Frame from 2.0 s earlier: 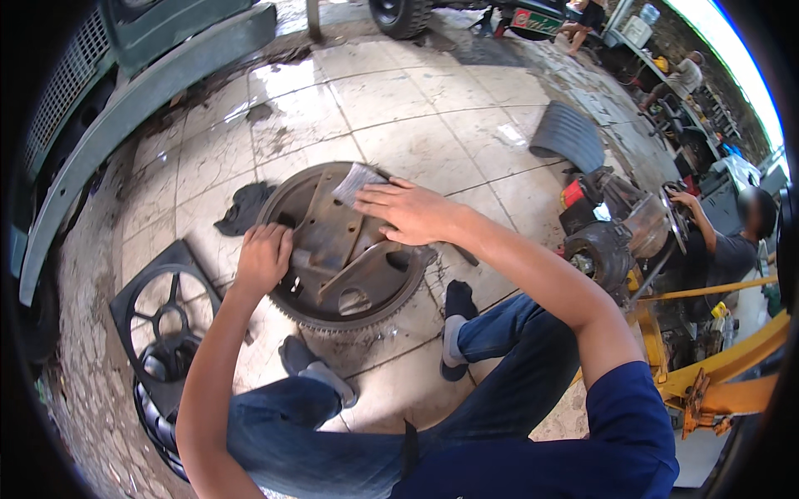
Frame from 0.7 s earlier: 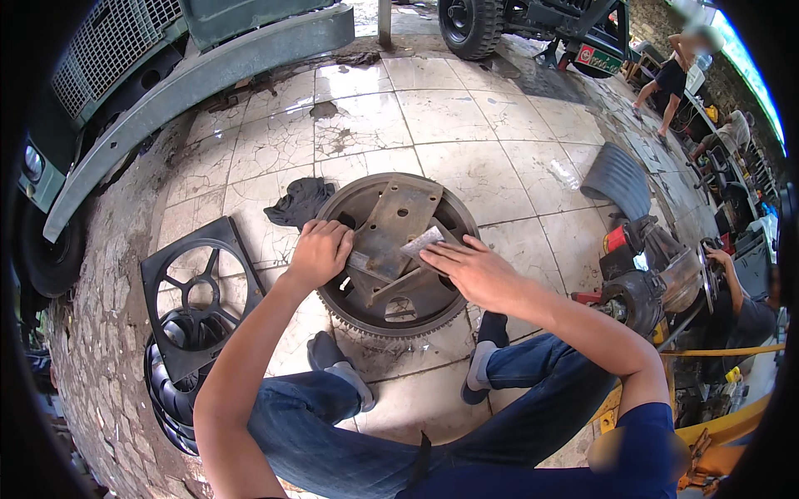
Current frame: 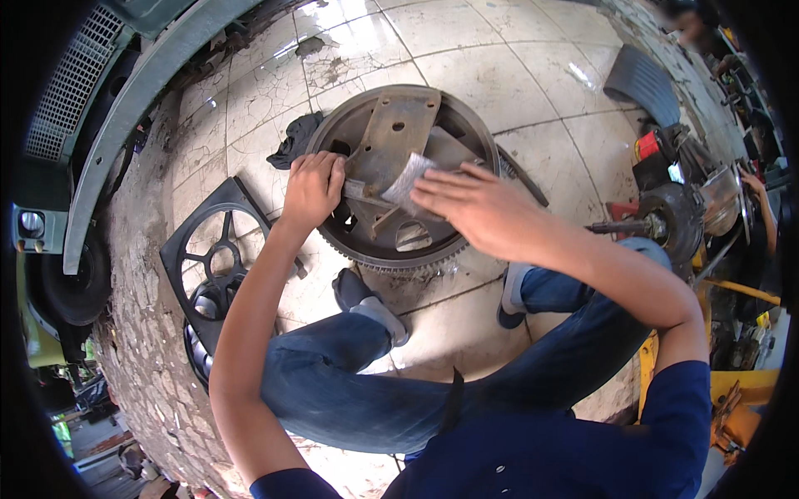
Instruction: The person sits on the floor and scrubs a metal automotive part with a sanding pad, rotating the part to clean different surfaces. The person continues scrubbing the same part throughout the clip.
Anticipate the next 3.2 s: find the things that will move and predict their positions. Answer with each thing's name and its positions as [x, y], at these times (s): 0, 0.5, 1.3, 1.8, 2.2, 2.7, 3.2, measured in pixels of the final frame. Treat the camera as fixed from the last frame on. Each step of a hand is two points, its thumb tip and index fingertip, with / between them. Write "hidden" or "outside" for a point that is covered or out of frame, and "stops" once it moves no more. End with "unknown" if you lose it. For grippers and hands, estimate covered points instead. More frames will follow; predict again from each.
gray sanding pad: [409, 183] [407, 190] [427, 177] [436, 171] [425, 173] stops
right hand: [456, 206]/[422, 183] [449, 207]/[419, 188] [461, 208]/[434, 173] stops

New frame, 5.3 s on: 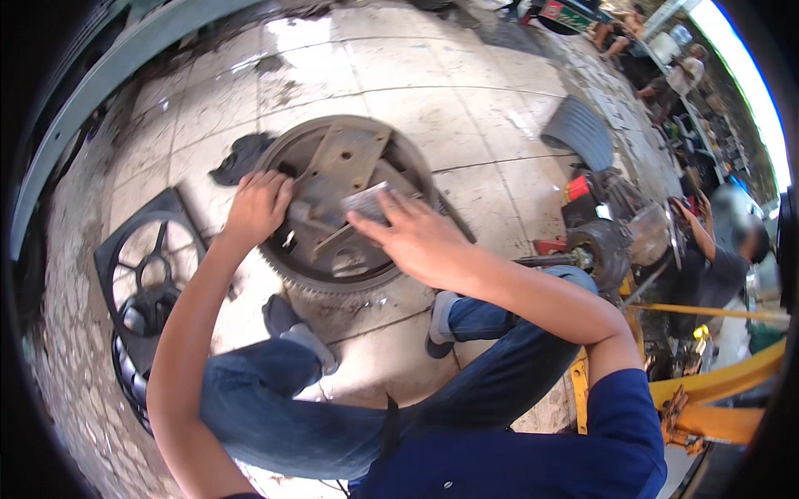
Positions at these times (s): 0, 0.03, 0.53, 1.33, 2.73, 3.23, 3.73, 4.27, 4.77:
gray sanding pad: [368, 203] [368, 205] [381, 193] [393, 191] [400, 189] [411, 192] [405, 181] stops
right hand: [390, 232]/[359, 204] [390, 233]/[358, 205] [397, 222]/[368, 191] [400, 216]/[385, 183] [408, 215]/[390, 183] [423, 227]/[403, 187] [412, 207]/[400, 181] stops

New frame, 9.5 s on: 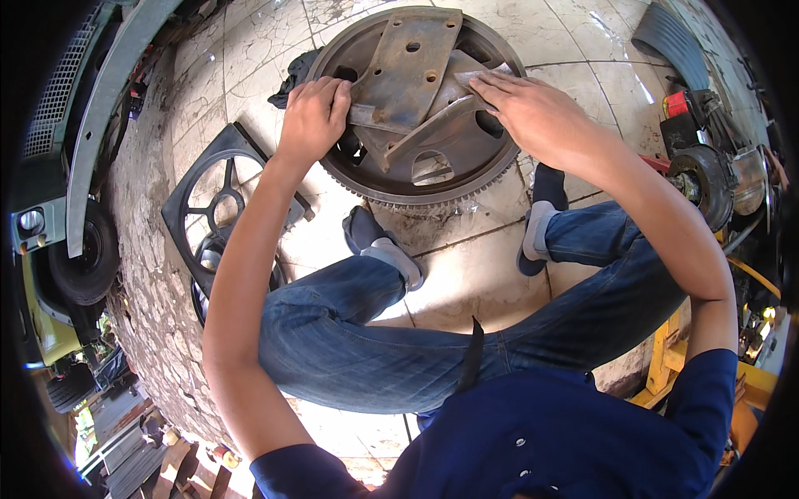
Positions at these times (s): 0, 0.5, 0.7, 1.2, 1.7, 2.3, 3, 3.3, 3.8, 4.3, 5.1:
left hand: [344, 87]/[344, 87] [345, 87]/[343, 88] [346, 86]/[345, 86] [345, 87]/[343, 87] [345, 86]/[344, 84] [345, 85]/[344, 84] [345, 85]/[344, 86] [344, 86]/[343, 86] [344, 86]/[342, 88] [353, 76]/[348, 78] [389, 5]/[386, 5]

